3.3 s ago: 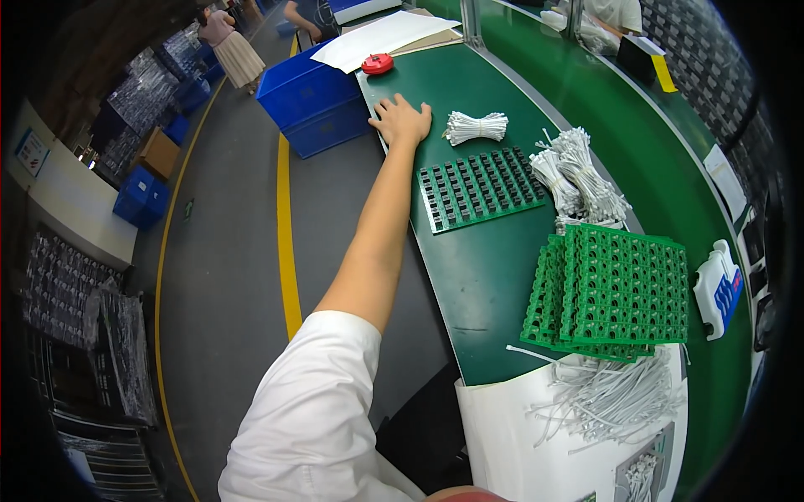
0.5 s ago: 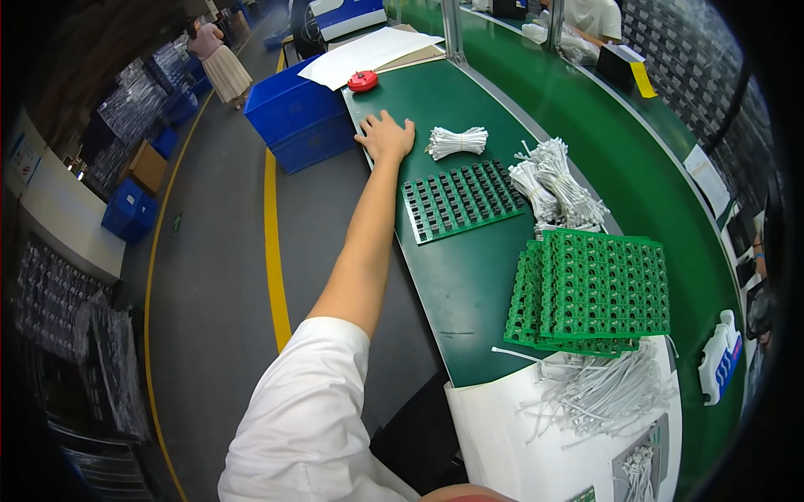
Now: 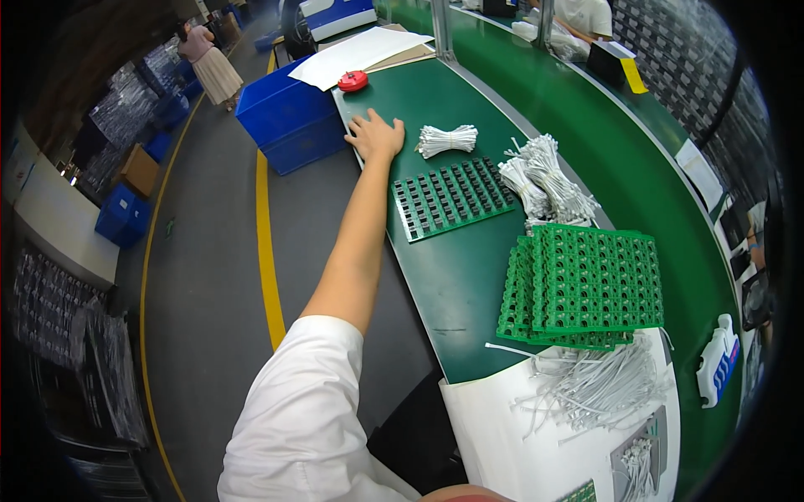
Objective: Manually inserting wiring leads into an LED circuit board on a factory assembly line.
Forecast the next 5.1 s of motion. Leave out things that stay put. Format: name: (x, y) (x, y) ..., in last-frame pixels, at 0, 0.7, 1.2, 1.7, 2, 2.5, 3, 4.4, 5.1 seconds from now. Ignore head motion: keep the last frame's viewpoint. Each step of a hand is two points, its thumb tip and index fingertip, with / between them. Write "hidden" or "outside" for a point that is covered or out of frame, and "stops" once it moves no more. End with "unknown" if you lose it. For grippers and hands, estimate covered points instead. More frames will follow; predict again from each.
left hand: (395, 121)/(366, 112) (349, 181)/(342, 179) (368, 402)/(368, 391) outside outside/(572, 492) (655, 439)/(658, 431) (623, 468)/(641, 467) (630, 449)/(636, 449) (629, 449)/(637, 450)

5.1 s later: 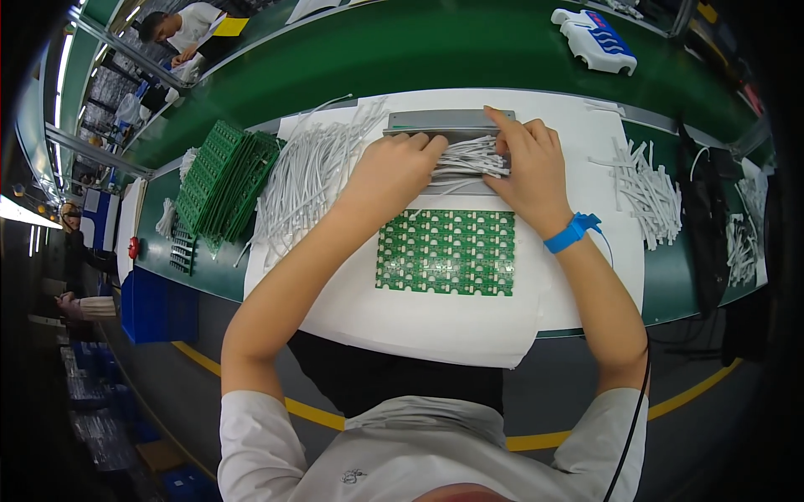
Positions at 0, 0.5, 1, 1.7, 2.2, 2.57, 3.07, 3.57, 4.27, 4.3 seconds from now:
bunch of white wire leads: (455, 158) (455, 156) (453, 156) (450, 147) (405, 103) (318, 94) (278, 124) (291, 136) (290, 146) (293, 147)
left hand: (421, 166)/(427, 156) (412, 161)/(428, 141) (414, 161)/(431, 141) (409, 149)/(428, 127) (388, 120)/(400, 88) (343, 100)/(349, 107) (316, 118)/(337, 132) (351, 126)/(358, 128) (357, 132)/(357, 147) (356, 133)/(357, 148)
right hand: (491, 174)/(485, 112) (500, 167)/(496, 105) (501, 174)/(491, 115) (498, 173)/(493, 112) (499, 167)/(484, 130) (515, 175)/(493, 126) (469, 205)/(463, 182) (465, 197)/(468, 188) (471, 191)/(474, 183) (472, 191)/(475, 183)

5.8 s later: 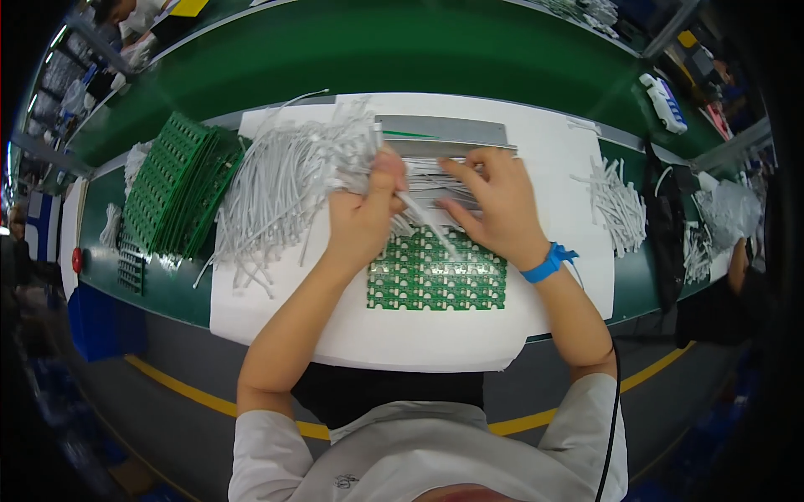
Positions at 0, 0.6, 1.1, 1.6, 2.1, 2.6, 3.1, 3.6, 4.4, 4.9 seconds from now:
bunch of white wire leads: (364, 169) (329, 193) (289, 172) (293, 179) (425, 279) (551, 330) (541, 320) (534, 288) (501, 281) (524, 266)
single white wire lead: hidden hidden hidden hidden hidden hidden hidden hidden (453, 277) (470, 271)
left hand: (382, 162)/(396, 185) (321, 184)/(336, 163) (261, 133)/(292, 161) (251, 135)/(268, 169) (461, 282)/(446, 281) (520, 338)/(531, 315) (470, 309)/(489, 278) (461, 295)/(461, 267) (431, 286)/(435, 269) (457, 306)/(457, 260)
right hand: (452, 195)/(453, 165) (471, 180)/(481, 177) (441, 217)/(453, 214) (439, 202)/(435, 185) (425, 341)/(424, 239) (589, 316)/(542, 329) (623, 289)/(589, 311) (533, 262)/(514, 274) (464, 278)/(460, 293) (483, 268)/(479, 261)

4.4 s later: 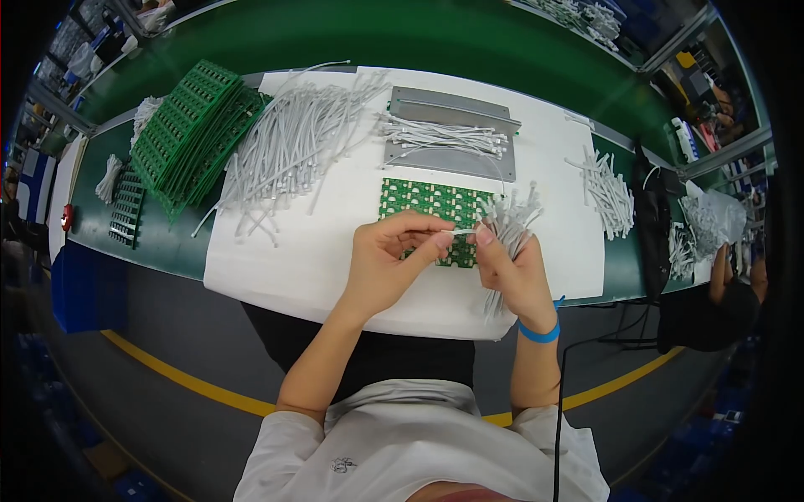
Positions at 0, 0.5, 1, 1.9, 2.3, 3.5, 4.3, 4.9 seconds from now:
bunch of white wire leads: (509, 238) (530, 227) (458, 228) (298, 237) (329, 256) (350, 259) stops
single white wire lead: (465, 232) (480, 229) (423, 250) (476, 204) (459, 181) (443, 190) (486, 162) (469, 164)
left hand: (444, 238)/(449, 223) (466, 261)/(469, 217) (455, 251)/(466, 213) (232, 176)/(294, 172) (371, 258)/(378, 215) (421, 276)/(409, 227) stops
right hand: (475, 233)/(469, 250) (493, 225)/(488, 221) (460, 233)/(441, 238) (487, 182)/(461, 202) (456, 189)/(452, 193) (424, 190)/(426, 184) (473, 166)/(478, 159) (460, 171)/(465, 164)

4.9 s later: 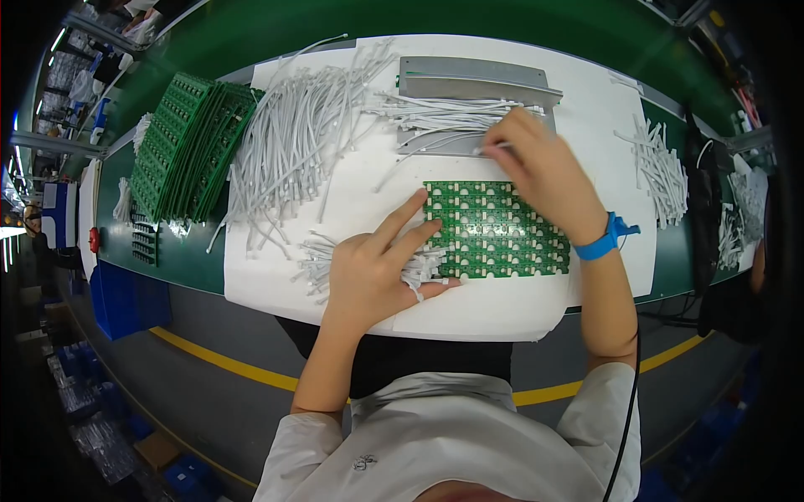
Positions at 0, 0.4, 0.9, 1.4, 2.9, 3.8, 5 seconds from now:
single white wire lead: (500, 146) (492, 171) (473, 193) (470, 184) (474, 183) (467, 187) (462, 186)
right hand: (490, 155)/(495, 146) (476, 170)/(479, 161) (448, 197)/(449, 185) (452, 191)/(447, 181) (450, 185)/(453, 180) (453, 189)/(458, 187) (449, 191)/(453, 190)

